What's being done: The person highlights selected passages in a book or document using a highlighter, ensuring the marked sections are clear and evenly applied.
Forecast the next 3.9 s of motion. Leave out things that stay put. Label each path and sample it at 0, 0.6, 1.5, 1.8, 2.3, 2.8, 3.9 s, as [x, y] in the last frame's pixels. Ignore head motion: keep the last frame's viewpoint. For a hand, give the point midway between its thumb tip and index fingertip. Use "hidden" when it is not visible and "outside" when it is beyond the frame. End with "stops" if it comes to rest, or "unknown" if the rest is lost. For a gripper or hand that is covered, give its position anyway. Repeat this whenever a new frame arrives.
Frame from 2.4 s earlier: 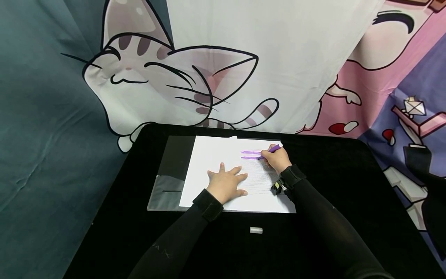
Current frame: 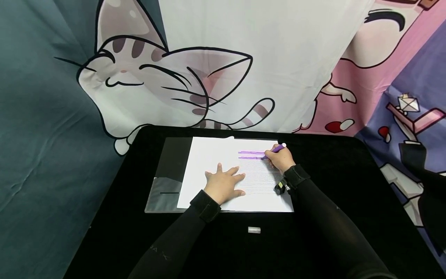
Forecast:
purple highlighter: [275, 150] [277, 150] [280, 150] [281, 150] [283, 150] [284, 150] [288, 150]
right hand: [263, 155] [265, 155] [268, 155] [269, 155] [270, 155] [271, 155] [275, 155]

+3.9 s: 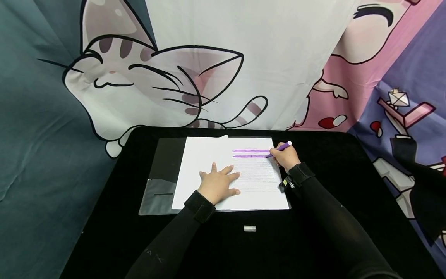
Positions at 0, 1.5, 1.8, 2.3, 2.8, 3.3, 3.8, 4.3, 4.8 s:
purple highlighter: [282, 148] [286, 148] [287, 148] [295, 151] [301, 161] stops
clear highlighter cap: [249, 229] [249, 229] [249, 229] [249, 229] [249, 229] [249, 229] [254, 230] [243, 206] [232, 183]
left hand: [235, 182] [234, 182] [234, 182] [234, 182] [235, 182] [235, 187] [252, 232] [248, 229] [232, 185]
right hand: [269, 153] [272, 153] [273, 153] [280, 151] [288, 156] stops

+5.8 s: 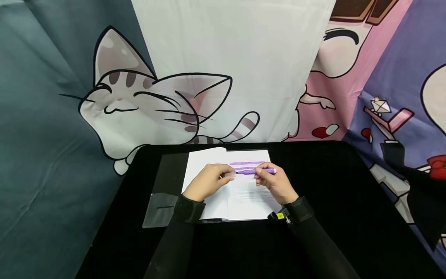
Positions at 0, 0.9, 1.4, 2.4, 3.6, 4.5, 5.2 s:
purple highlighter: [256, 171] [252, 174] [247, 177] [299, 174] [286, 169] stops
white paper document: [228, 185] [228, 185] [228, 185] [228, 185] [229, 184] [232, 184] [249, 182]
left hand: [229, 174] [231, 174] [231, 174] [200, 180] [193, 185] [204, 189] [237, 209]
right hand: [251, 171] [244, 174] [240, 179] [294, 178] [266, 201] [266, 204] [265, 200]

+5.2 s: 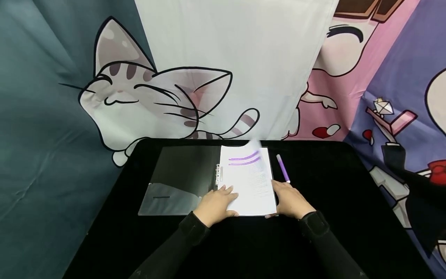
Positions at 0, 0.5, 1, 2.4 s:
dark gray folder: [183, 179] [183, 179] [185, 175] [243, 174]
left hand: [233, 205] [227, 196] [146, 181] [223, 195]

